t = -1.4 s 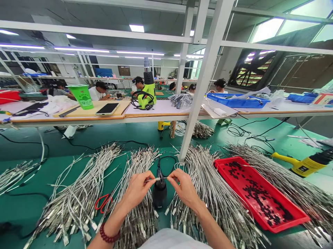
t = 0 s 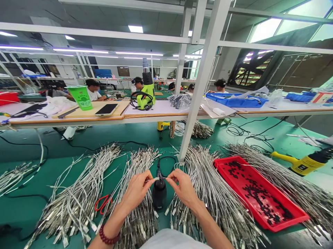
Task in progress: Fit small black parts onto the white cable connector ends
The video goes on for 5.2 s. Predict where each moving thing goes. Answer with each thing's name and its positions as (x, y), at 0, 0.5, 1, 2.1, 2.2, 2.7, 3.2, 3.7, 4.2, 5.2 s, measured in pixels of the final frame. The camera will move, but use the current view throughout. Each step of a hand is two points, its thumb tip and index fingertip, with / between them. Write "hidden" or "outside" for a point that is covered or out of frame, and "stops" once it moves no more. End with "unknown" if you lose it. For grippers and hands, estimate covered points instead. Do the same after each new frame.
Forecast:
white cable with metal connector: (163, 178) (163, 179) (164, 179) (163, 179) (163, 179) (163, 179) (163, 179) (163, 179) (165, 181) (164, 190)
left hand: (154, 179)/(151, 185) (154, 177)/(148, 189) (154, 179)/(153, 185) (153, 181)/(153, 184) (154, 181)/(154, 182) (155, 180)/(153, 188) (154, 181)/(151, 186) (155, 180)/(151, 186) (154, 184)/(151, 196) (152, 195)/(150, 210)
right hand: (168, 177)/(169, 182) (168, 177)/(169, 185) (169, 177)/(169, 182) (168, 178)/(168, 181) (169, 178)/(169, 181) (168, 177)/(170, 182) (169, 178)/(170, 182) (168, 179)/(170, 183) (171, 177)/(172, 187) (170, 179)/(173, 192)

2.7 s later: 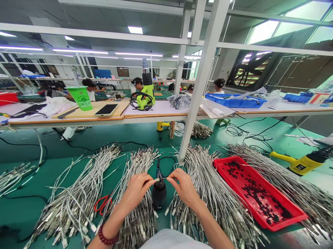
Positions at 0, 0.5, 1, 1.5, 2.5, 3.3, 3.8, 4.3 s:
white cable with metal connector: (163, 178) (164, 178) (164, 179) (165, 181) (164, 189) (163, 178) stops
left hand: (155, 180)/(153, 188) (154, 180)/(151, 186) (155, 180)/(151, 186) (154, 184)/(152, 196) (152, 194)/(150, 209) (153, 179)/(153, 188) (155, 178)/(153, 184) (155, 178)/(153, 183)
right hand: (168, 177)/(170, 182) (169, 178)/(170, 181) (168, 179)/(170, 183) (171, 177)/(172, 186) (171, 178)/(173, 191) (169, 175)/(170, 182) stops

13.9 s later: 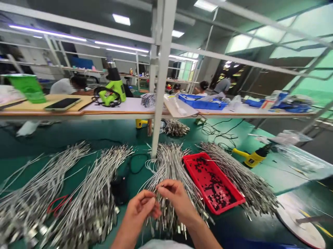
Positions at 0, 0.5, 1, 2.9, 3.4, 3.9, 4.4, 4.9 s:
white cable with metal connector: (153, 193) (148, 203) (142, 205) hidden hidden (142, 190) (136, 206) (134, 205)
small black sleeve: (157, 188) (151, 196) (145, 200) hidden hidden (159, 180) (139, 201) (135, 199)
left hand: (158, 199)/(156, 201) (148, 204)/(151, 203) (143, 205)/(147, 205) unknown
right hand: (158, 190)/(157, 190) (151, 195)/(149, 193) (145, 197)/(147, 203) unknown

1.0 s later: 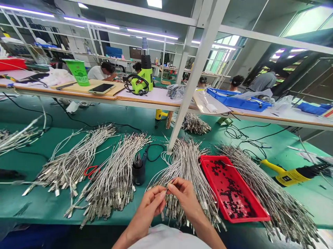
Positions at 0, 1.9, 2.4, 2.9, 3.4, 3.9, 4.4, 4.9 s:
white cable with metal connector: (164, 190) hidden hidden (165, 177) (159, 189) (157, 188) (154, 186) (151, 190)
small black sleeve: (168, 187) hidden hidden (182, 172) (162, 186) (159, 183) (156, 185) (154, 189)

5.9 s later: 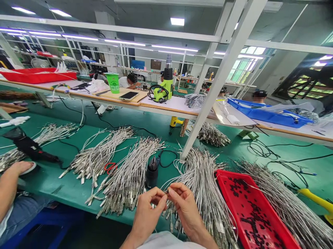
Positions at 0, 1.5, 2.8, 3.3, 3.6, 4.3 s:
white cable with metal connector: (165, 192) (164, 196) (142, 202) (133, 186) (144, 173) (148, 162)
small black sleeve: (167, 192) hidden (134, 210) (127, 186) (139, 173) (145, 161)
left hand: (167, 195)/(168, 203) (161, 205)/(163, 213) (129, 214)/(127, 226) (114, 188)/(113, 196) (132, 172)/(131, 177) (139, 159)/(137, 166)
right hand: (170, 191)/(171, 186) (171, 187)/(171, 179) (147, 206)/(144, 197) (139, 187)/(135, 184) (147, 174)/(145, 177) (152, 162)/(151, 164)

